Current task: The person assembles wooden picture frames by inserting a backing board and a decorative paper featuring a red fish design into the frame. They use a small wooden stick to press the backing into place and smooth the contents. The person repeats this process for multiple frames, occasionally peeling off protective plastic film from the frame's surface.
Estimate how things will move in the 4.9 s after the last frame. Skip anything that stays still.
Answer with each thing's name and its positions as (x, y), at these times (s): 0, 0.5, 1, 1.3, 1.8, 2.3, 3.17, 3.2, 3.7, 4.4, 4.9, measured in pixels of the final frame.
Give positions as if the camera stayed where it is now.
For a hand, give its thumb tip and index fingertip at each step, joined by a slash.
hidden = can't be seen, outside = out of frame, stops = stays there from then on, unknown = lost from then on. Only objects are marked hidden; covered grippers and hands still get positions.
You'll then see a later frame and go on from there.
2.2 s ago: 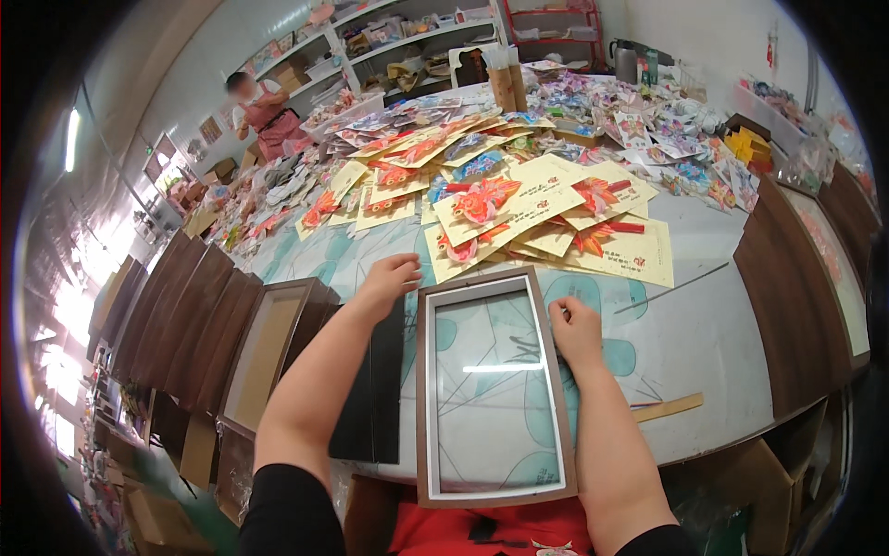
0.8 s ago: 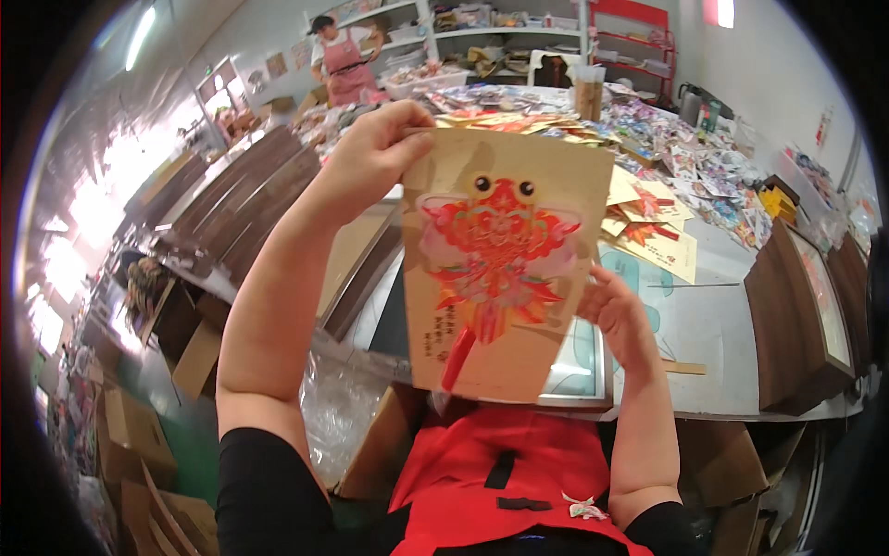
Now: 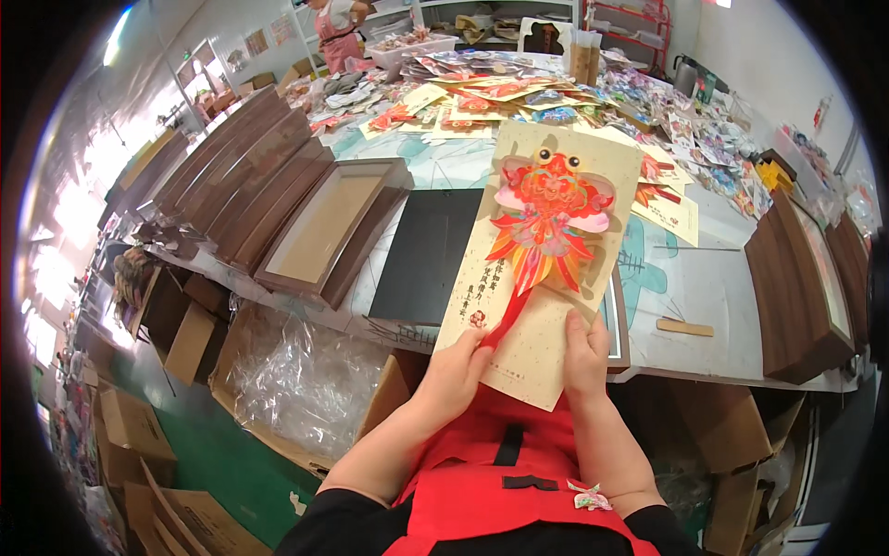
cream card with red fish design: (542, 257) (491, 275) (497, 276) (500, 285) (491, 274) (498, 287) (507, 289) (505, 289) (504, 282) stops
left hand: (487, 348)/(487, 336) (402, 324)/(390, 285) (441, 325)/(446, 299) (449, 332)/(456, 306) (435, 322)/(439, 292) (444, 326)/(450, 301) (446, 328)/(451, 300) (446, 327)/(451, 300) (446, 331)/(451, 304) stops
right hand: (574, 310)/(565, 297) (543, 324)/(534, 306) (533, 332)/(539, 304) (533, 322)/(537, 308) (530, 328)/(531, 302) (534, 316)/(537, 304) (543, 306)/(547, 296) (543, 307)/(548, 297) (545, 310)/(549, 302) (549, 311)/(553, 304) (552, 316)/(556, 309)

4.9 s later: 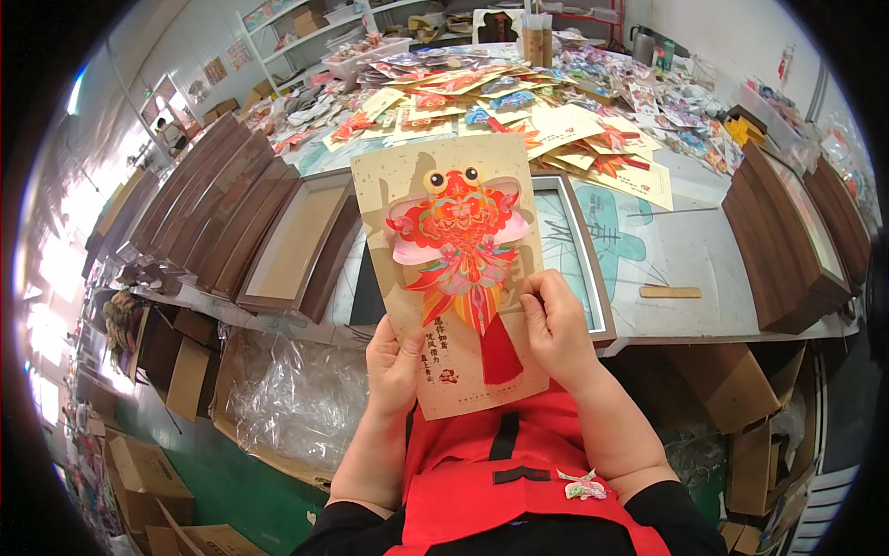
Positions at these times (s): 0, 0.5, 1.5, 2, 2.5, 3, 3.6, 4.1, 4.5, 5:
cream card with red fish design: (456, 271) (452, 286) (462, 288) (439, 274) (449, 280) (434, 272) (435, 269) (425, 262) (422, 250) (409, 268)
left hand: (417, 331)/(420, 305) (407, 324)/(412, 298) (414, 330)/(420, 303) (399, 321)/(404, 298) (410, 326)/(414, 299) (394, 319)/(397, 296) (397, 321)/(399, 296) (383, 308)/(385, 284) (413, 312)/(408, 284) (390, 337)/(384, 308)
right hand: (524, 298)/(527, 290) (521, 332)/(511, 314) (508, 315)/(506, 289) (512, 345)/(506, 326) (506, 318)/(510, 315) (523, 369)/(530, 362) (515, 330)/(518, 323) (545, 330)/(553, 295) (496, 339)/(507, 273) (467, 278)/(477, 229)

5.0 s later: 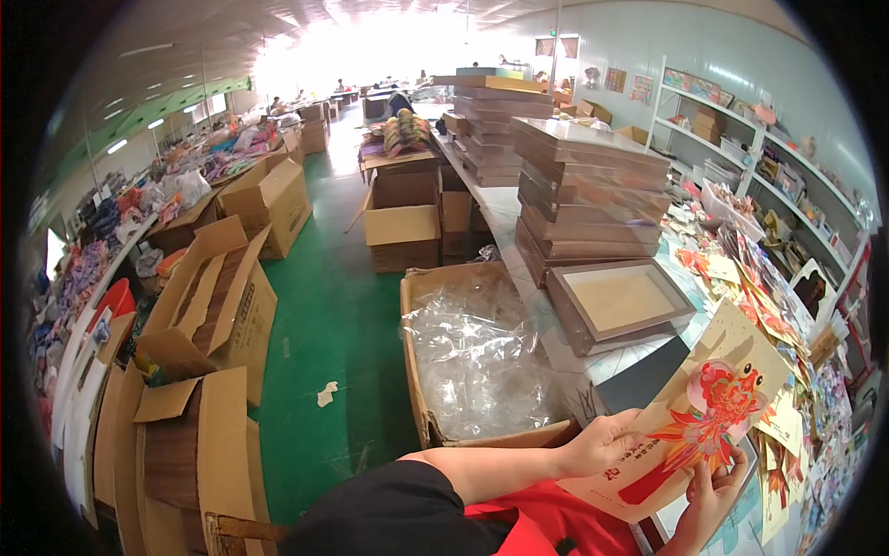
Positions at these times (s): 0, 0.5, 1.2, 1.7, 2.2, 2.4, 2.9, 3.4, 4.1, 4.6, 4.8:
cream card with red fish design: (692, 421) (686, 411) (694, 391) (646, 426) (729, 470) (735, 519) (695, 500) (700, 491) (700, 489) stops
left hand: (642, 439)/(657, 420) (640, 432)/(651, 413) (634, 487)/(657, 437) (591, 386)/(596, 364) (615, 402)/(624, 383) (606, 425)/(616, 407) (588, 431)/(599, 420) (588, 435)/(597, 423) unknown
right hand: (701, 461)/(730, 444) (689, 464)/(716, 453) (680, 470)/(669, 456) (656, 491)/(660, 469) (725, 543)/(740, 530) outside/(766, 540) (725, 518)/(730, 509) (732, 503)/(734, 495) (732, 501)/(734, 493) (723, 510)/(738, 499) (690, 514)/(716, 498)

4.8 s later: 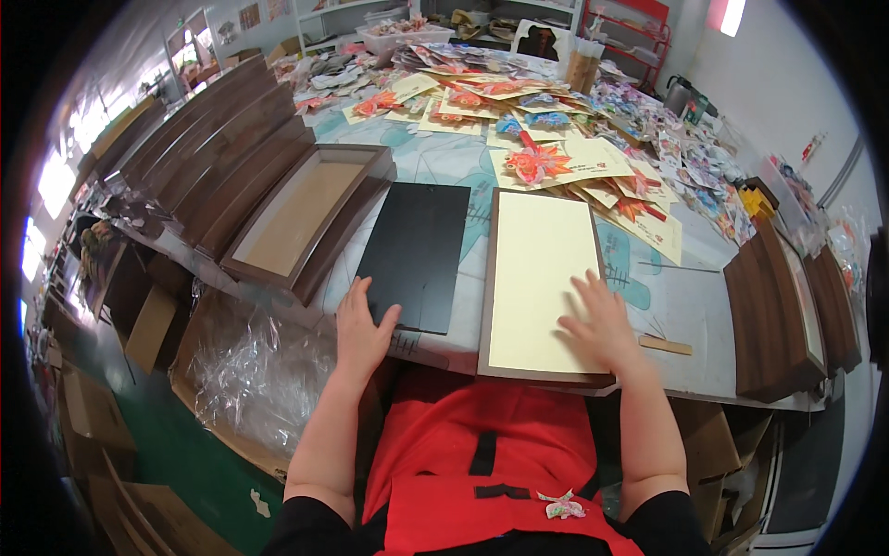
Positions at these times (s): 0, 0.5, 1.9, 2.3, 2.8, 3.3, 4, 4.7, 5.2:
black backing board: (414, 254) (414, 254) (412, 248) (386, 196) (557, 213) (553, 279) stops
small flat wooden stick: (667, 345) (667, 345) (667, 345) (667, 345) (667, 345) (667, 345) (667, 345) (667, 345) (663, 324)
left hand: (393, 308)/(368, 280) (411, 309)/(399, 271) (401, 297)/(379, 263) (368, 320)/(327, 279) (502, 373)/(475, 308) (467, 351)/(459, 321) (498, 363)/(489, 327) (510, 347)/(518, 311) (557, 350)/(554, 303)
right hand: (564, 320)/(577, 283) (559, 283)/(569, 256) (577, 314)/(573, 284) (585, 338)/(587, 304) (599, 332)/(620, 288) (604, 316)/(608, 282) (589, 318)/(597, 301) (606, 350)/(606, 326) (665, 335)/(668, 335)

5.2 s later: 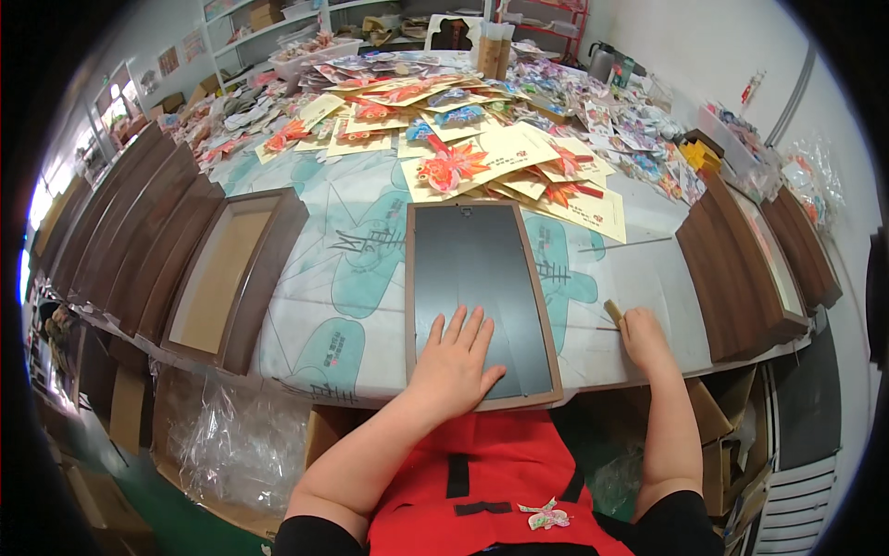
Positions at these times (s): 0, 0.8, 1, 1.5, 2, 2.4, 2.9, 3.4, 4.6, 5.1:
small flat wooden stick: (614, 313) (466, 206) (463, 213) (424, 228) (426, 235) (422, 308) (428, 338) (546, 267) (549, 330) (548, 328)
left hand: (499, 370)/(485, 321) (503, 371)/(488, 327) (506, 372)/(490, 328) (502, 368)/(489, 325) (505, 371)/(492, 325) (494, 408)/(484, 368) stops
right hand: (620, 319)/(623, 318) (476, 214)/(469, 207) (475, 224)/(471, 212) (445, 240)/(429, 226) (445, 244)/(427, 234) (449, 315)/(432, 303) (465, 343)/(435, 335) (548, 263)/(541, 250) (559, 340)/(546, 324) (555, 337)/(549, 319)

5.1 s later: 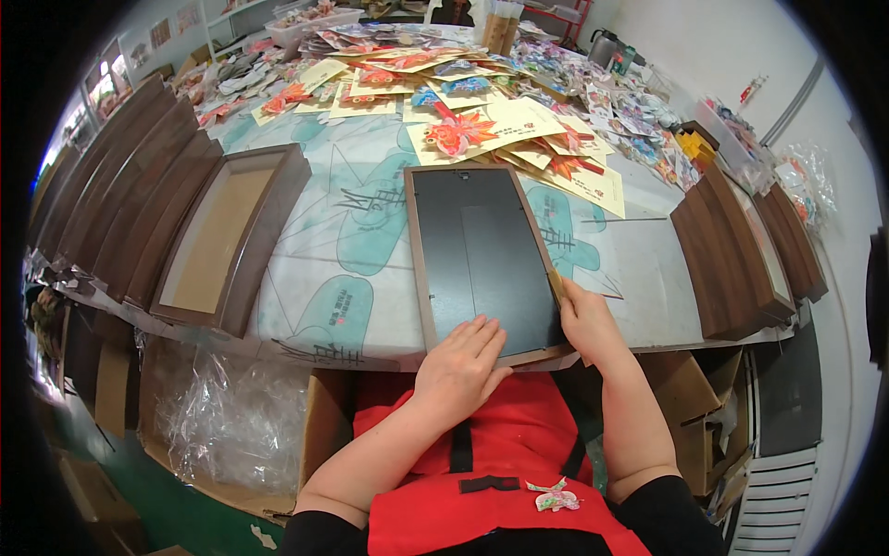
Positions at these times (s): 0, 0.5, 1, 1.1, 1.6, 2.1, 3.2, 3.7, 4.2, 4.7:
cream card with red fish design: hidden hidden hidden hidden hidden hidden hidden hidden (588, 248) (543, 238)
black backing board: (485, 261) (485, 261) (485, 261) (485, 261) (485, 261) (485, 261) (483, 268) (492, 293) hidden hidden
wooden picture frame with glass: (485, 264) (485, 264) (485, 264) (485, 264) (485, 264) (485, 264) (484, 271) (492, 296) (591, 250) (542, 237)
small flat wooden stick: (560, 291) (535, 281) (557, 347) (557, 347) (547, 342) (573, 285) (598, 298) (598, 298) hidden hidden
left hand: (506, 370)/(501, 333) (502, 371)/(502, 331) (527, 366)/(535, 329) (527, 367)/(535, 330) (526, 368)/(535, 330) (442, 322)/(428, 275) (424, 307)/(409, 272) (417, 372)/(427, 352) (464, 317)/(465, 291) (485, 272)/(439, 224)
right hand: (565, 300)/(559, 283) (551, 305)/(544, 278) (561, 347)/(570, 347) (560, 347)/(569, 347) (547, 343)/(562, 343) (576, 285)/(578, 268) (545, 349)/(545, 283) (517, 407)/(505, 357) (641, 340)/(636, 302) (617, 376)/(595, 329)

